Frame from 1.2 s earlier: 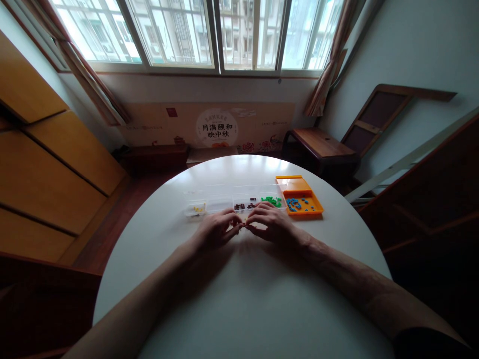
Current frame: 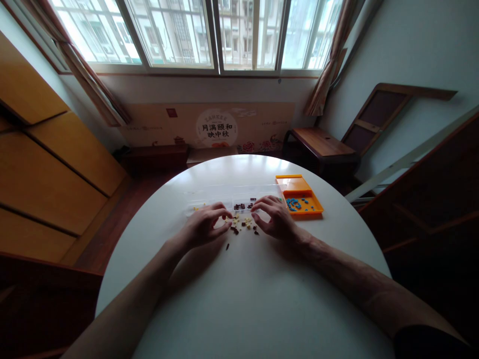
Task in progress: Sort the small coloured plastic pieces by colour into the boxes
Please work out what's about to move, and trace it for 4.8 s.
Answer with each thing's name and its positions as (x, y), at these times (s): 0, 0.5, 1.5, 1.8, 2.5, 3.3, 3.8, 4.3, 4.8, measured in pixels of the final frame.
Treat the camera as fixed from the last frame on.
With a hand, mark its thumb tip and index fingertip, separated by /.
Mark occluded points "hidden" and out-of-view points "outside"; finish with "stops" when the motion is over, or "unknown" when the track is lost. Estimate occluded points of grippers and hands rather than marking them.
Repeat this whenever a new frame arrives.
long dark brown plastic piece: (228, 246) (228, 246) (228, 246) (228, 246) (232, 243) (244, 224) (257, 203) hidden hidden
dark brown plastic piece: (233, 228) (234, 222) (243, 224) (256, 205) hidden hidden hidden hidden hidden
dark brown plastic piece: hidden hidden hidden hidden hidden hidden hidden (232, 219) (243, 222)
left hand: (229, 222)/(231, 221) (232, 223)/(231, 226) (236, 227)/(235, 229) (227, 242)/(222, 241) (233, 245)/(229, 247) (241, 227)/(241, 229) (232, 218)/(233, 218) (231, 218)/(232, 219) (239, 222)/(241, 223)
right hand: (254, 215)/(252, 214) (253, 220)/(251, 220) (248, 227)/(245, 228) (257, 206)/(257, 207) (257, 211)/(255, 212) (248, 227)/(247, 229) (258, 204)/(258, 205) (256, 209)/(256, 209) (248, 225)/(246, 224)

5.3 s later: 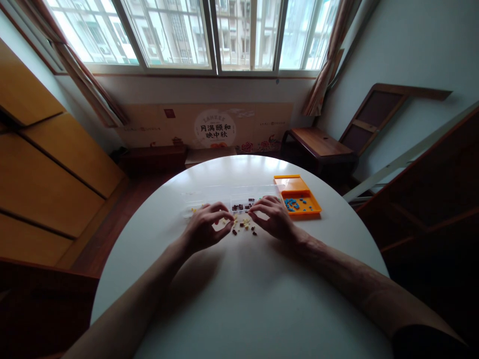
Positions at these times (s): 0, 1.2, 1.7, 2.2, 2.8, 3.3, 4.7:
dark brown plastic piece: (234, 232) (234, 232) (234, 232) (234, 232) (234, 232) (237, 231) (253, 208)
left hand: (232, 222)/(233, 222) (232, 223)/(234, 224) (231, 226)/(233, 227) (244, 226)/(243, 229) (238, 225)/(236, 227) (235, 231)/(235, 234) (239, 226)/(240, 225)
right hand: (250, 214)/(250, 215) (252, 215)/(251, 215) (251, 217)/(250, 217) (245, 228)/(244, 224) (252, 211)/(252, 213) (254, 212)/(252, 212) (255, 208)/(253, 210)

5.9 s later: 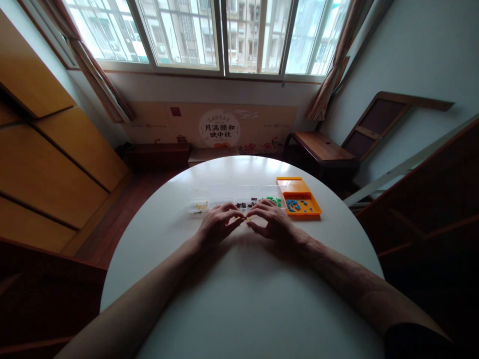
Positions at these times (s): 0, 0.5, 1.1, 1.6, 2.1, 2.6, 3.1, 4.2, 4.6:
dark brown plastic piece: (245, 217) (247, 219) (257, 200) hidden hidden hidden hidden hidden hidden
dark brown plastic piece: (255, 225) (255, 225) (255, 225) (255, 225) (253, 226) (252, 225) (254, 203) hidden hidden
left hand: (242, 219)/(243, 218) (244, 220)/(245, 219) (241, 220)/(241, 221) (235, 214)/(236, 217) (234, 218)/(235, 222) (235, 216)/(236, 220) (234, 218)/(234, 221) (247, 232)/(251, 229) (247, 231)/(248, 232)
right hand: (249, 223)/(248, 219) (249, 223)/(248, 221) (258, 203)/(257, 203) (257, 223)/(256, 224) (257, 231)/(253, 230) (253, 229)/(252, 229) (254, 207)/(253, 209) (255, 214)/(256, 217) (260, 202)/(259, 204)

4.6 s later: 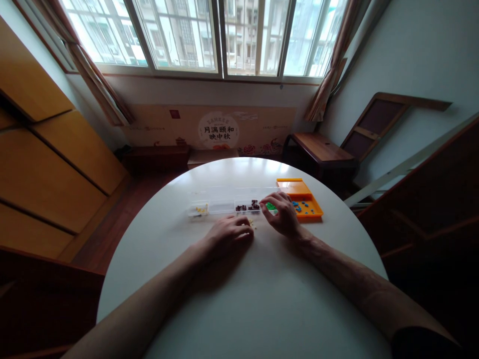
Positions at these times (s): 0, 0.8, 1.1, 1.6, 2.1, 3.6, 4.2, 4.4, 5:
dark brown plastic piece: (252, 233) (251, 216) (262, 201) hidden hidden hidden hidden hidden hidden
yellow plastic piece: hidden hidden (230, 222) (228, 220) (222, 206) hidden hidden hidden hidden
yellow plastic piece: hidden hidden (250, 226) (250, 226) (249, 225) (227, 208) hidden hidden hidden
left hand: (250, 235)/(251, 236) (244, 219)/(244, 222) (226, 218)/(228, 218) (226, 220)/(227, 223) (220, 205)/(220, 207) (225, 207)/(225, 209) (215, 204)/(215, 206) (226, 209)/(225, 211) (250, 228)/(251, 229)
right hand: (263, 205)/(261, 207) (254, 218)/(253, 219) (264, 203)/(262, 204) (261, 211)/(257, 212) (253, 228)/(251, 229) (258, 228)/(259, 224) (256, 228)/(256, 230) (253, 227)/(253, 230) (253, 227)/(252, 227)

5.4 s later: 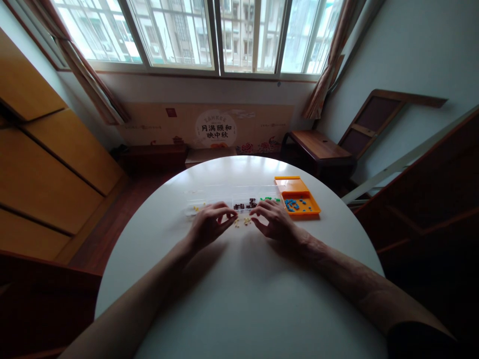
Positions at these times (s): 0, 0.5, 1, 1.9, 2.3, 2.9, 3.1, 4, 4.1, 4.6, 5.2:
yellow plastic piece: (237, 214) (220, 205) hidden hidden hidden hidden hidden hidden hidden hidden hidden
yellow plastic piece: hidden hidden hidden hidden (246, 224) (246, 224) (248, 224) (246, 227) (236, 216) (217, 205) hidden
left hand: (236, 217)/(237, 218) (218, 205)/(219, 206) (223, 207)/(222, 210) (241, 227)/(241, 229) (240, 225)/(240, 228) (241, 226)/(241, 228) (244, 226)/(242, 227) (242, 225)/(243, 226) (235, 217)/(235, 218) (216, 205)/(216, 206) (220, 211)/(220, 213)
right hand: (253, 219)/(251, 218) (252, 221)/(249, 222) (253, 220)/(251, 220) (251, 227)/(248, 224) (250, 225)/(250, 223) (250, 223)/(251, 224) (250, 224)/(250, 226) (250, 228)/(251, 226) (252, 227)/(253, 224) (250, 228)/(247, 228) (250, 227)/(251, 229)

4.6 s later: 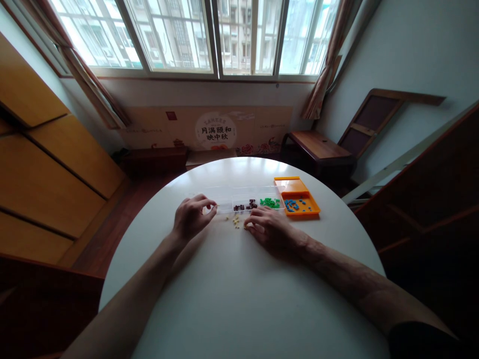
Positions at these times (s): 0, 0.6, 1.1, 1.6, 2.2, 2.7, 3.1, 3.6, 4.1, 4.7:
yellow plastic piece: hidden (246, 226) (246, 221) (245, 224) (245, 225) (238, 218) (219, 204) hidden hidden hidden
left hand: (215, 206)/(216, 208) (220, 212)/(220, 214) (224, 213)/(223, 215) (244, 228)/(242, 228) (243, 229)/(245, 228) (238, 221)/(239, 219) (218, 204)/(218, 205) (215, 203)/(214, 204) (238, 226)/(239, 226) (241, 224)/(241, 225)

